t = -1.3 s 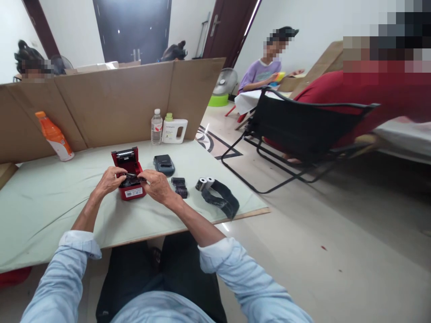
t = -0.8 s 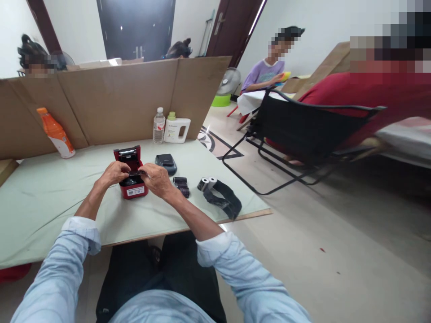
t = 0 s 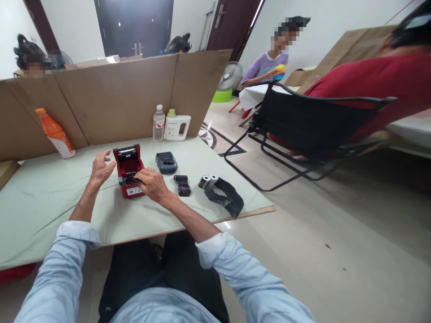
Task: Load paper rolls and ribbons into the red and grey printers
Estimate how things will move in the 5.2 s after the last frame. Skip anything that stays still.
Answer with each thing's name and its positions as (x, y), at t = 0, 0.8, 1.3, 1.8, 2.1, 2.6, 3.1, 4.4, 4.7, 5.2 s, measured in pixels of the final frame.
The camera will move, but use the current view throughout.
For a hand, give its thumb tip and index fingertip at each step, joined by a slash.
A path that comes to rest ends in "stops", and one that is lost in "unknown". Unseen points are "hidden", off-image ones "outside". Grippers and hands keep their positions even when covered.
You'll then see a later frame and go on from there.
red printer with black lid: (130, 175) (131, 175) (133, 176) (133, 175) (134, 175) (125, 177) (94, 184) hidden (94, 184) (94, 184)
left hand: (115, 163)/(113, 152) (126, 191)/(124, 172) (129, 190)/(124, 173) (131, 189)/(126, 175) (133, 191)/(125, 173) (123, 193)/(114, 173) (94, 197)/(83, 181) unknown
right hand: (139, 181)/(134, 183) (140, 187)/(132, 187) (141, 189)/(139, 169) (141, 189)/(139, 171) (140, 192)/(144, 171) (133, 194)/(135, 176) (104, 199)/(106, 180) (136, 197)/(136, 194) (163, 183)/(163, 175) (174, 183)/(172, 174)

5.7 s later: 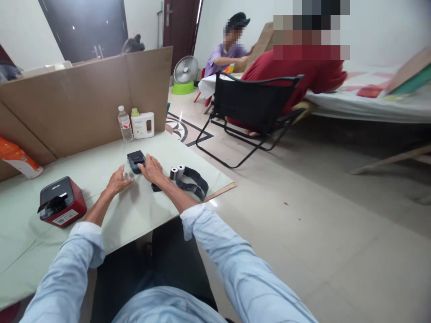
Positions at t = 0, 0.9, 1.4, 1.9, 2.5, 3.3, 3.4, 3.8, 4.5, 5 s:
small grey printer: (136, 161) (115, 188) stops
left hand: (132, 180)/(127, 169) (116, 199)/(109, 188) (109, 192)/(107, 183) (111, 191)/(108, 182) (111, 186)/(109, 181) (115, 196)/(110, 182) (116, 199)/(110, 183) (115, 200)/(109, 184) (108, 187)/(109, 182) (107, 185)/(107, 178)
right hand: (140, 165)/(144, 157) (118, 195)/(121, 179) (119, 199)/(121, 181) stops

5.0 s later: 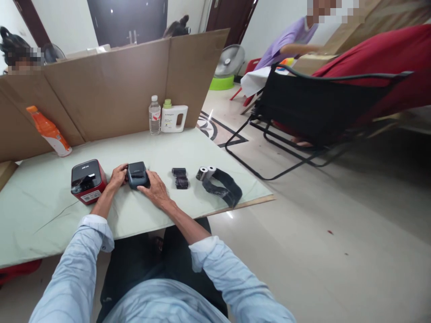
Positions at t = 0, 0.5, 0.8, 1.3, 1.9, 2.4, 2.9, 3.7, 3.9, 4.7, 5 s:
left hand: (128, 171)/(129, 164) (129, 174)/(130, 163) (129, 175)/(130, 163) (129, 175)/(130, 164) (130, 174)/(130, 163) (129, 173)/(129, 162) (130, 161)/(129, 163) (131, 172)/(132, 165) (131, 174)/(132, 165) (135, 170)/(134, 169) (135, 171)/(134, 170)
right hand: (139, 186)/(143, 170) (139, 186)/(143, 169) (139, 186)/(143, 171) (139, 187)/(143, 170) (139, 186)/(144, 170) (139, 187)/(143, 170) (139, 186)/(142, 171) (138, 169)/(136, 167) (139, 167)/(137, 167) stops

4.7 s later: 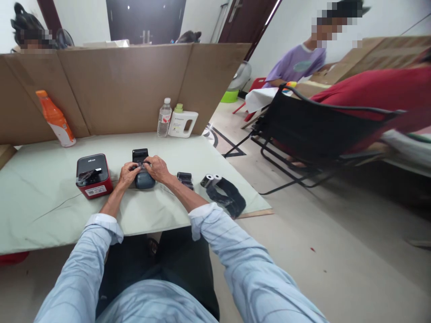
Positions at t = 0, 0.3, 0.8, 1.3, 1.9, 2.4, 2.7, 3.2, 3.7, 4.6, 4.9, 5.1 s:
dark ribbon roll: (185, 179) (185, 179) (185, 179) (185, 179) (185, 179) (185, 179) (193, 175) (215, 162) (194, 174) (157, 192) (149, 183) (145, 170)
white paper roll with dark tail: hidden hidden (140, 162) (166, 182) (177, 177) (174, 176) (176, 175) (180, 176) (181, 178) (184, 182) stops
left hand: (139, 168)/(139, 167) (140, 169)/(139, 168) (140, 163)/(142, 163) (163, 179)/(171, 179) (172, 178)/(181, 176) (171, 176)/(180, 175) (173, 175)/(181, 173) (174, 175)/(185, 171) (178, 182)/(185, 167) (153, 199)/(156, 197) (144, 185)/(148, 182) (141, 171)/(145, 169)
right hand: (145, 164)/(143, 162) (143, 163)/(141, 164) (146, 157)/(142, 159) (178, 193)/(174, 194) (191, 184)/(187, 185) (185, 181)/(186, 183) (192, 176)/(194, 181) (222, 168)/(216, 167) (208, 179)/(205, 179) (159, 196)/(163, 202) (151, 184)/(151, 184) (150, 171)/(146, 171)

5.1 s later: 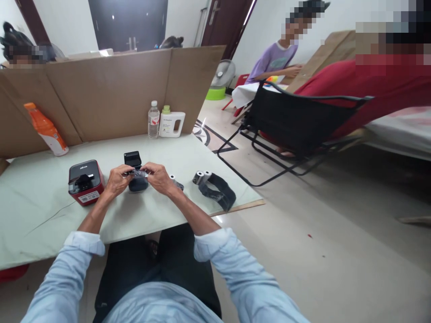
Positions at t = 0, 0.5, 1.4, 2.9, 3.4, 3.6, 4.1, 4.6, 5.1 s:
left hand: (134, 175)/(137, 173) (134, 172)/(138, 169) (130, 177)/(138, 176) (136, 193)/(131, 171) (136, 191)/(133, 172) (136, 191)/(131, 171) (136, 190)/(132, 173) (136, 190)/(132, 170) (137, 185)/(131, 164)
right hand: (142, 174)/(138, 175) (144, 169)/(139, 170) (140, 175)/(134, 175) (136, 189)/(140, 168) (137, 190)/(140, 169) (136, 189)/(140, 169) (137, 189)/(140, 170) (136, 189)/(141, 168) (136, 185)/(140, 164)

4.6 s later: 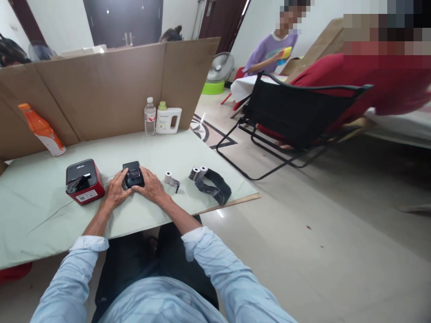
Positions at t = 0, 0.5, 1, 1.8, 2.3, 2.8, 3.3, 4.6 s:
red printer with black lid: (84, 182) (84, 182) (84, 182) (84, 182) (84, 182) (84, 182) (84, 182) (128, 169)
small grey printer: (133, 175) (134, 171) (163, 151) (168, 155) stops
white paper roll with dark tail: (171, 180) (171, 180) (171, 180) (171, 180) (171, 174) (176, 172) hidden (177, 179)
left hand: (133, 188)/(129, 169) (134, 183)/(128, 162) (163, 163)/(156, 141) (162, 167)/(161, 149) (168, 178)/(170, 175) (169, 177)/(175, 170) (114, 179)/(106, 158) (134, 183)/(120, 164)
right hand: (133, 187)/(138, 166) (133, 183)/(137, 162) (161, 162)/(166, 142) (174, 160)/(172, 146) (172, 181)/(169, 176) (176, 181)/(175, 177) (162, 181)/(166, 168) (134, 182)/(134, 166)

